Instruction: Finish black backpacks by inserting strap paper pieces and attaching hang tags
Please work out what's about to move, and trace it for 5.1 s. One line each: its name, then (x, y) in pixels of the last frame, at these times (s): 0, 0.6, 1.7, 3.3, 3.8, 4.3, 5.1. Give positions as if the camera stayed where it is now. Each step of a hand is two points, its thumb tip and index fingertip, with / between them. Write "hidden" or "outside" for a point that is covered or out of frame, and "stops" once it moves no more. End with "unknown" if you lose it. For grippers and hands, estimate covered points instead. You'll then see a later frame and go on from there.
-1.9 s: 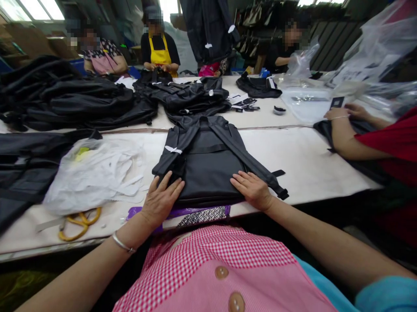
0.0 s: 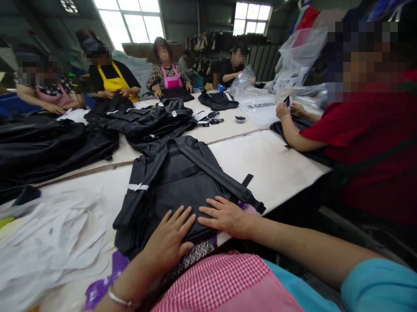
black backpack: (179, 191) (171, 188) (181, 180) (205, 184) (197, 185) (190, 186) (184, 188)
left hand: (186, 239)/(192, 215) (223, 183)/(224, 189) unknown
right hand: (213, 225)/(200, 222) (210, 225)/(200, 220) (202, 135)/(204, 145) (205, 167)/(202, 170) unknown

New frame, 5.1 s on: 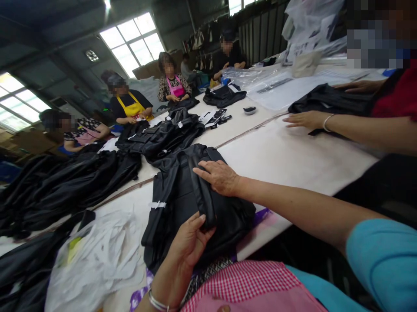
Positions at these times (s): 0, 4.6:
black backpack: (192, 206) (185, 213)
left hand: (207, 218)/(205, 212) (205, 200)/(212, 203)
right hand: (210, 182)/(195, 170) (217, 191)/(226, 196)

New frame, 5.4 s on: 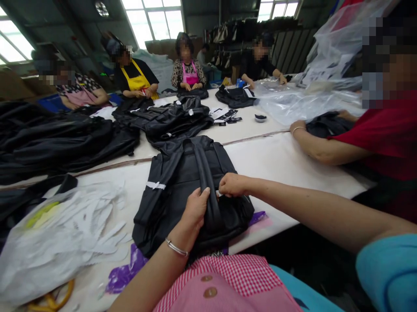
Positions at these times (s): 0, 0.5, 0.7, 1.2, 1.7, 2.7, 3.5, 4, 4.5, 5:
black backpack: (190, 192) (188, 195) (186, 195) stops
white paper strip: (219, 193) (223, 193) (224, 195) (206, 193) (208, 192) (204, 189) (198, 194) (201, 196) stops
left hand: (212, 187)/(212, 189) (208, 188)/(206, 185) (207, 190)/(203, 183) (206, 195)/(203, 193) (205, 193)/(207, 193) (206, 195)/(208, 194) (207, 195)/(208, 192) (207, 195)/(211, 195) stops
right hand: (222, 194)/(223, 197) (210, 191)/(215, 194) (206, 185)/(214, 190) (206, 185)/(216, 187) (211, 188)/(217, 190) (210, 190)/(207, 188) (201, 192)/(195, 193) (199, 194)/(198, 195) (197, 195)/(200, 197) (201, 196)/(201, 197)

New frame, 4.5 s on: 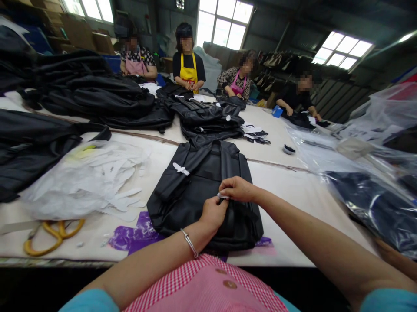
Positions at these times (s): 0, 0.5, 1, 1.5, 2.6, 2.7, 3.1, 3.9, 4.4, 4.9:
white paper strip: (222, 196) (220, 199) (224, 194) (226, 191) (226, 192) (228, 192) (231, 192) (231, 192) (235, 192) (255, 187)
left hand: (229, 199)/(230, 201) (230, 200)/(230, 203) (230, 198)/(229, 200) (234, 198)/(232, 197) (230, 192)/(225, 197) (231, 192)/(225, 196) (230, 191)/(225, 194) (232, 191)/(229, 196) (237, 193)/(234, 199) (176, 176)/(173, 173)
right hand: (221, 194)/(222, 196) (222, 196)/(221, 197) (222, 178)/(220, 180) (230, 192)/(238, 200) (231, 191)/(230, 196) (231, 191)/(231, 196) (236, 187)/(241, 200) (235, 190)/(240, 200) (237, 194)/(244, 199) (260, 184)/(264, 193)

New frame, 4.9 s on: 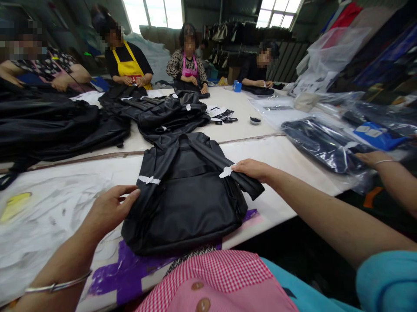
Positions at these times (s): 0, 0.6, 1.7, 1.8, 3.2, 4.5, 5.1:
white paper strip: (227, 172) (224, 184) (215, 184) (215, 185) (218, 185) (219, 180) (211, 193)
left hand: (140, 193)/(138, 190) (127, 191)/(130, 189) (130, 207)/(136, 187) (124, 200)/(130, 180) (141, 202)/(147, 195) (163, 201)/(166, 187) (147, 184)/(156, 176)
right hand: (230, 167)/(236, 174) (227, 185)/(231, 185) (223, 194)/(220, 180) (223, 193)/(220, 182) (228, 197)/(222, 182) (226, 183)/(226, 176) (220, 187)/(219, 177)

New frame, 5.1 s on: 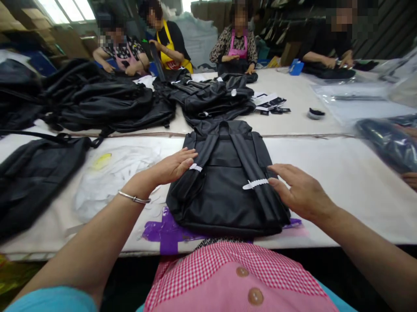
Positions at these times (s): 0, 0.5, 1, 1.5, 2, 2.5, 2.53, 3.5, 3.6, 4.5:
left hand: (194, 164)/(199, 158) (191, 192)/(181, 171) unknown
right hand: (266, 184)/(264, 172) (242, 180)/(237, 167) (201, 167)/(193, 157) (202, 171)/(194, 167) (194, 177)/(186, 169) (207, 182)/(199, 166) (213, 183)/(204, 165) (272, 215)/(257, 202) (271, 215)/(257, 200) (243, 207)/(239, 190)

